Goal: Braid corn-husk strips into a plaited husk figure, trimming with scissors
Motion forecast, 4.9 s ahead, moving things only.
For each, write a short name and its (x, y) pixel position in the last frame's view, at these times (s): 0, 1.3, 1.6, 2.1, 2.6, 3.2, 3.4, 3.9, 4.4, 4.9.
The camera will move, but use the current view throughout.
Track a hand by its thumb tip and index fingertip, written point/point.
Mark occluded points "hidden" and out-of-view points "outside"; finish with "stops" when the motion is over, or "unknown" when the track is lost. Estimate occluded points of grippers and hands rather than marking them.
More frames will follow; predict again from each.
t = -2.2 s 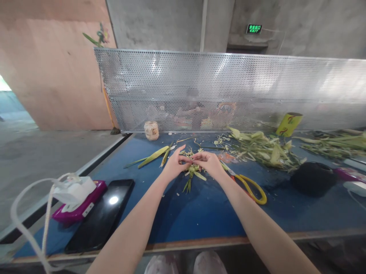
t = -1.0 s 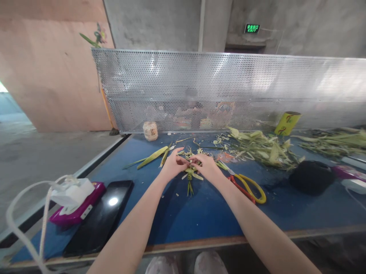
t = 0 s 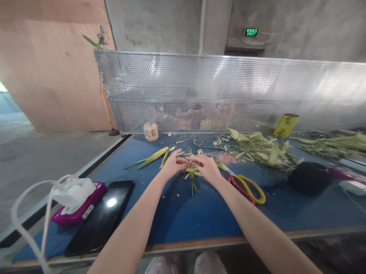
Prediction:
plaited corn-husk figure: (192, 171) (193, 171) (193, 171) (193, 171) (191, 170) (193, 166) (194, 166) (195, 166) (196, 159) (192, 157)
left hand: (192, 165)/(183, 150) (193, 163)/(182, 145) (193, 163)/(184, 147) (188, 166)/(185, 151) (183, 165)/(184, 153) (190, 158)/(187, 150) (191, 159)/(189, 151) (192, 164)/(194, 157) (182, 151)/(181, 145) (184, 150)/(182, 145)
right hand: (193, 162)/(186, 159) (193, 161)/(187, 155) (194, 161)/(187, 155) (194, 164)/(187, 157) (198, 165)/(192, 159) (199, 163)/(202, 155) (203, 163)/(204, 154) (203, 167)/(202, 157) (203, 152)/(211, 149) (198, 154)/(205, 152)

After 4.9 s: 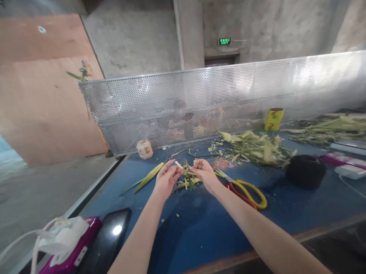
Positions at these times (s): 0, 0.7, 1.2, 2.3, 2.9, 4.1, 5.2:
plaited corn-husk figure: (186, 172) (192, 176) (195, 177) (189, 172) stops
left hand: (176, 167)/(175, 161) (189, 180)/(183, 161) (192, 178)/(188, 162) (186, 172)/(175, 155) (186, 172)/(178, 158) (184, 171)/(171, 155) (182, 170)/(174, 155)
right hand: (191, 168)/(198, 164) (195, 165)/(201, 162) (196, 165)/(202, 162) (189, 178)/(196, 179) (187, 179)/(188, 179) (186, 179)/(182, 170) (190, 170)/(188, 172)

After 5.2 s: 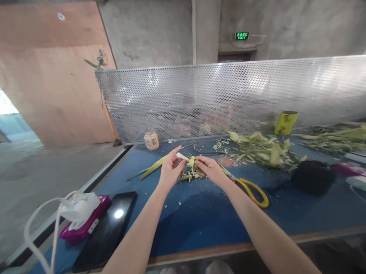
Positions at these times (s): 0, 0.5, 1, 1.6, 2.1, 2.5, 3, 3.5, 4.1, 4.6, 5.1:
plaited corn-husk figure: (192, 162) (193, 163) (195, 164) (194, 165) (193, 164) (190, 163) (193, 165) (191, 164) (192, 166) (195, 167) (189, 170)
left hand: (188, 161)/(181, 147) (189, 163)/(181, 146) (191, 165)/(182, 148) (188, 164)/(187, 156) (192, 167)/(183, 159) (185, 158)/(177, 156) (186, 159)/(179, 157) (181, 155)/(178, 147) (183, 157)/(181, 158) (187, 160)/(182, 152) (188, 159)/(179, 152)
right hand: (195, 162)/(193, 164) (194, 161)/(194, 170) (198, 161)/(197, 168) (196, 159)/(199, 167) (198, 157)/(197, 161) (193, 165)/(191, 165) (199, 161)/(193, 162) (196, 164)/(200, 171) (203, 161)/(206, 167) (204, 160)/(210, 166) (196, 172)/(198, 183)

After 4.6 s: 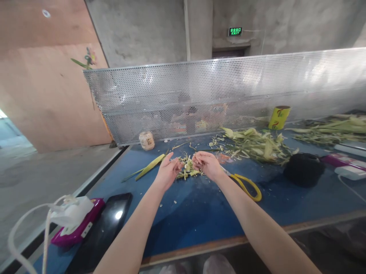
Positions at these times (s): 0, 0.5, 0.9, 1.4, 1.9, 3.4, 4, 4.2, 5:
plaited corn-husk figure: (188, 166) (182, 169) (179, 172) (187, 169) (189, 169) (190, 172) (190, 171) (189, 170) (184, 175)
left hand: (180, 159)/(175, 151) (181, 158)/(173, 151) (180, 159)/(172, 152) (179, 159)/(167, 147) (184, 164)/(178, 148) (185, 165)/(175, 144) (188, 168)/(170, 145) (186, 167)/(168, 146) (178, 165)/(171, 145)
right hand: (196, 158)/(203, 164) (188, 171)/(191, 182) (180, 180)/(177, 188) (189, 164)/(178, 162) (192, 165)/(182, 154) (189, 165)/(186, 166) (188, 162)/(187, 162) (187, 162)/(185, 162) (184, 166)/(184, 165)

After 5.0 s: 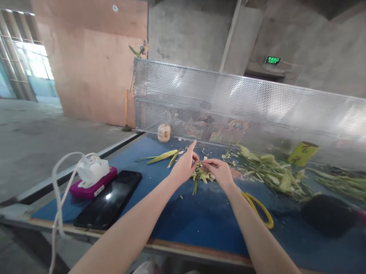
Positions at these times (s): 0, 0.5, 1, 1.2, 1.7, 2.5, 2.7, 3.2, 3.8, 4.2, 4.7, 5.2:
left hand: (196, 161)/(195, 140) (199, 159)/(193, 142) (201, 157)/(196, 143) (201, 158)/(198, 146) (200, 159)/(198, 150) (202, 158)/(199, 150) (202, 158)/(200, 150) (200, 159)/(199, 152) (200, 163)/(200, 152) (203, 172)/(203, 153) (204, 169)/(204, 147) (203, 168)/(197, 145)
right hand: (202, 164)/(201, 164) (204, 164)/(203, 163) (205, 164)/(205, 164) (203, 167)/(204, 166) (205, 166)/(205, 167) (204, 167)/(203, 168) (204, 168)/(202, 169) (202, 169)/(199, 172) (204, 168)/(201, 168) (204, 167)/(204, 167) (206, 164)/(205, 164) (204, 163)/(203, 163)

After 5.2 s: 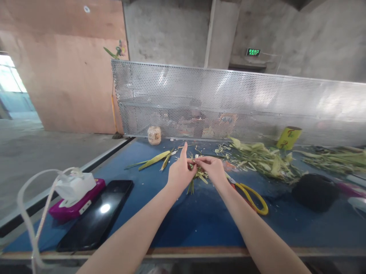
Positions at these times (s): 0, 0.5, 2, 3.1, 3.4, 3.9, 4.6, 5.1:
left hand: (195, 166)/(186, 144) (196, 164)/(181, 142) (186, 165)/(186, 160) (187, 162)/(190, 153) (186, 163)/(190, 154) (190, 158)/(190, 147) (193, 160)/(189, 141) (192, 164)/(189, 141)
right hand: (196, 161)/(195, 161) (197, 160)/(196, 160) (199, 167)/(200, 170) (199, 161)/(201, 165) (200, 162)/(202, 166) (195, 166)/(193, 168) (190, 172)/(185, 174) (191, 178)/(186, 180)

